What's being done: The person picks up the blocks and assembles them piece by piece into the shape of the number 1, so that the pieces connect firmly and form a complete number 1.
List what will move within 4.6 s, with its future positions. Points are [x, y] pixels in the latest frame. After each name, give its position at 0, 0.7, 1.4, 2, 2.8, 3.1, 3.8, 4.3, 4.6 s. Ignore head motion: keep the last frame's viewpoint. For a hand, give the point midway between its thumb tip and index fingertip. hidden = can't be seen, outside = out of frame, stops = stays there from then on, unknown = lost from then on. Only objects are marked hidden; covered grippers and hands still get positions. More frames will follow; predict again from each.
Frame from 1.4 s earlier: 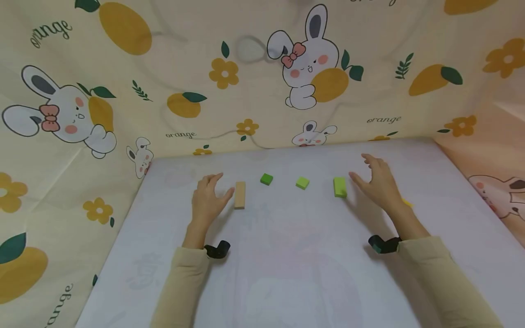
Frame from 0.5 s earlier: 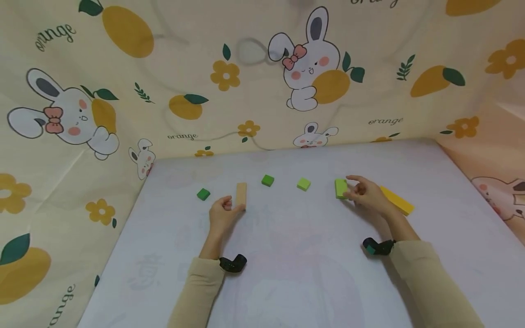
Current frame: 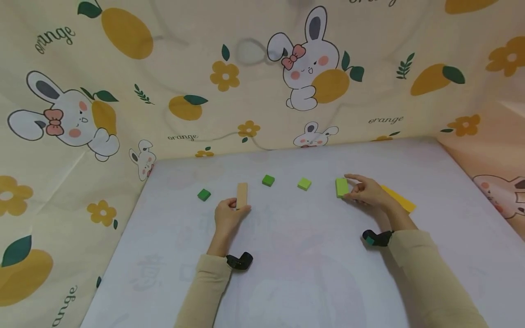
long natural wood block: [242, 196] [241, 195] [245, 197] [258, 206] [277, 221] [282, 228] [295, 251] [298, 255] [298, 256]
left hand: [248, 203] [245, 204] [247, 205] [257, 214] [274, 228] [278, 234] [289, 253] [292, 257] [293, 257]

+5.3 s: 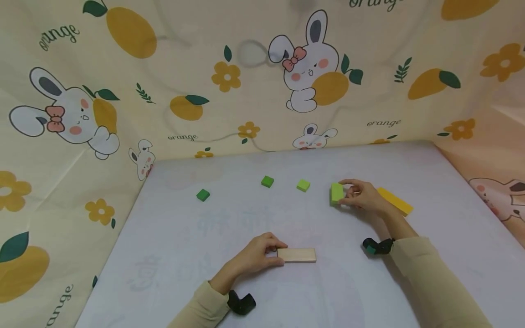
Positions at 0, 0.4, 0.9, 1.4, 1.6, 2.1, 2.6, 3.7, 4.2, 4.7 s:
light green rectangular block: [337, 193] [333, 196] [325, 204] [318, 214] [314, 219] [300, 232] [294, 236] stops
right hand: [343, 192] [339, 197] [331, 206] [324, 216] [320, 220] [307, 233] [301, 235] [303, 234] [324, 229] [349, 213]

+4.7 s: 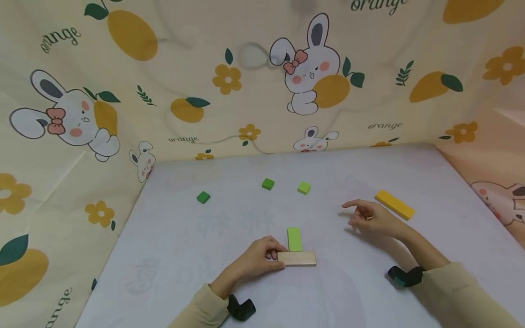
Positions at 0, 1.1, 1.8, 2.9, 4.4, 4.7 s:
long yellow block: [395, 204] [395, 205] [397, 205] [388, 207] [373, 205] [363, 205]
right hand: [350, 216] [403, 202] [412, 212] [399, 208] [382, 205] [369, 205]

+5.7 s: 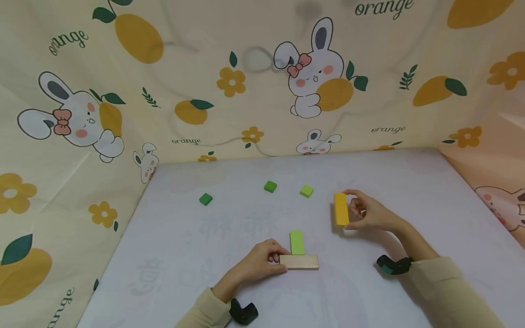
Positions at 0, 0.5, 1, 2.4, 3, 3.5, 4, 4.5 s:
long yellow block: [341, 210] [325, 211] [313, 213] [297, 213] stops
right hand: [347, 210] [331, 212] [320, 213] [304, 213] [300, 214] [299, 215] [300, 213] [304, 209]

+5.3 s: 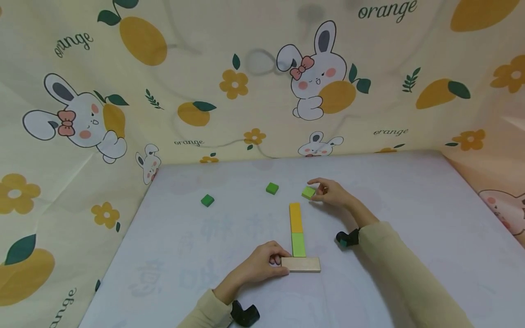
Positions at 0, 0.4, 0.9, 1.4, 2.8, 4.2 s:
small light green square block: [308, 192] [309, 192] [309, 193] [305, 192] [298, 196] [299, 198]
right hand: [314, 192] [313, 192] [314, 193] [311, 193] [303, 195] [308, 211]

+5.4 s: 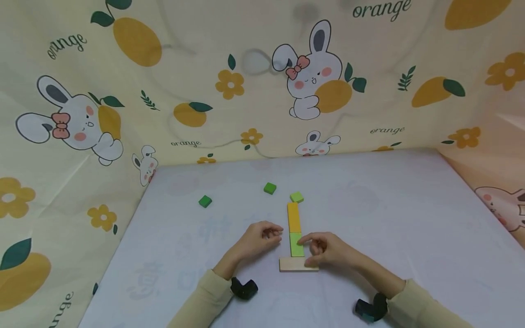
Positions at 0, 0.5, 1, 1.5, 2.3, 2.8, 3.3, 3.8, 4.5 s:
left hand: [287, 235] [280, 212] [277, 202] [273, 191] [274, 187] [274, 187] [273, 188] [273, 190] [275, 195]

